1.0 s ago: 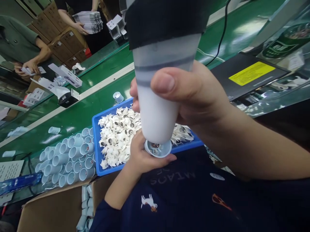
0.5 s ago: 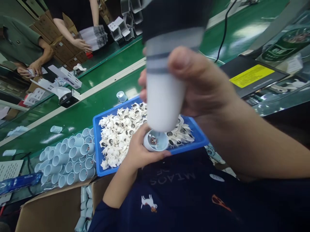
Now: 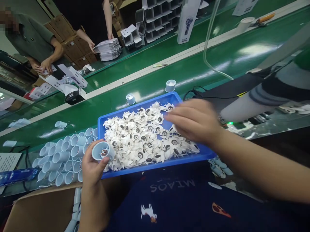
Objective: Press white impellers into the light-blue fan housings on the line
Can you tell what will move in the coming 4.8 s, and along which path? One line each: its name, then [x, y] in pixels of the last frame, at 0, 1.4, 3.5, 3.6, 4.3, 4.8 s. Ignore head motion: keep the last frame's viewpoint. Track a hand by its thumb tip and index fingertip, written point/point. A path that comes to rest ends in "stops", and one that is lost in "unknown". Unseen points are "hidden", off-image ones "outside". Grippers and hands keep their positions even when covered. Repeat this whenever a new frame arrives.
white bottle with green lid and black tape: [264, 95] [264, 95] [223, 71] [203, 75] [241, 72] [251, 92]
light-blue fan housing: [102, 152] [139, 146] [134, 101] stops
light-blue fan housing: hidden hidden [163, 154] [170, 161] [156, 155] [119, 155]
left hand: [107, 157]/[102, 143] [146, 154]/[139, 135] [168, 162]/[168, 142] [189, 168]/[173, 153] [164, 168]/[154, 142] [128, 156]/[120, 147]
right hand: [164, 117]/[158, 114] [152, 138]/[149, 137] unknown

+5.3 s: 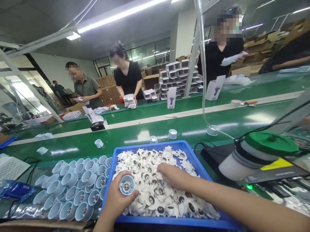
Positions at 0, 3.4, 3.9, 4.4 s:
white bottle with green lid and black tape: [249, 157] hidden hidden [200, 152]
light-blue fan housing: [99, 143] hidden hidden [182, 213]

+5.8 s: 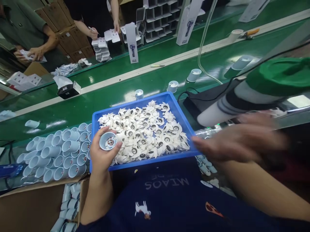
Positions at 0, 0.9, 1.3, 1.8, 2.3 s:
light-blue fan housing: [108, 141] [115, 143] [113, 142] [116, 139] [124, 143]
left hand: [120, 141]/[108, 128] [125, 145]/[115, 129] [125, 143]/[116, 130] [128, 142]/[119, 127] [134, 150]/[125, 130]

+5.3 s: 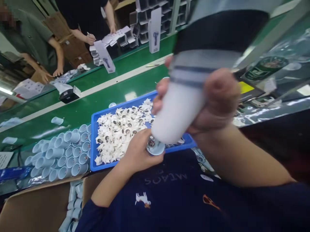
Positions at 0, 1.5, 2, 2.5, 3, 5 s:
white bottle with green lid and black tape: [199, 68] [216, 97] stops
light-blue fan housing: [155, 146] [102, 147] [106, 147] [99, 142] [117, 137] [114, 100]
light-blue fan housing: [57, 121] [57, 121] [57, 121] [57, 121] [57, 121] [77, 107]
white plastic impeller: hidden hidden hidden [122, 118] [123, 127] hidden
left hand: [163, 150]/[161, 136] [111, 143]/[101, 137] [116, 144]/[108, 138] [107, 143]/[95, 134] [125, 142]/[114, 125] [82, 99]/[79, 98]

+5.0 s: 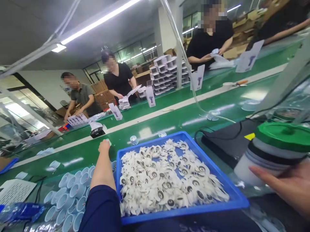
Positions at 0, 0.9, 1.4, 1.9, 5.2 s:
white bottle with green lid and black tape: [266, 153] [210, 139] [221, 131] [235, 145] hidden
light-blue fan housing: [108, 142] [195, 200] [178, 185] [136, 176] [144, 142]
left hand: [113, 136]/[110, 134] [211, 205]/[196, 191] [190, 202]/[175, 169] [148, 175]/[135, 162] [162, 205]/[153, 175]
right hand: [244, 161]/[257, 152] [215, 151]/[192, 147] [230, 136]/[209, 130] unknown

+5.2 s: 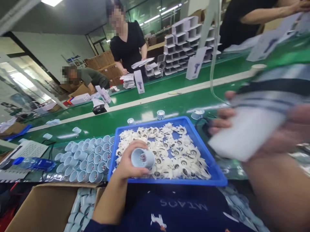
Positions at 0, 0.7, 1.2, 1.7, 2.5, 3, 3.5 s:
white bottle with green lid and black tape: hidden [214, 115] [235, 106] [254, 122] stops
light-blue fan housing: [142, 159] [178, 169] [159, 153] [134, 146] [126, 144] [150, 157] [155, 160]
left hand: [147, 173]/[144, 150] [193, 176]/[181, 163] [166, 161]/[158, 146] [141, 146]/[135, 141] [133, 143]/[125, 138] [158, 168]/[152, 148] [162, 165]/[159, 149]

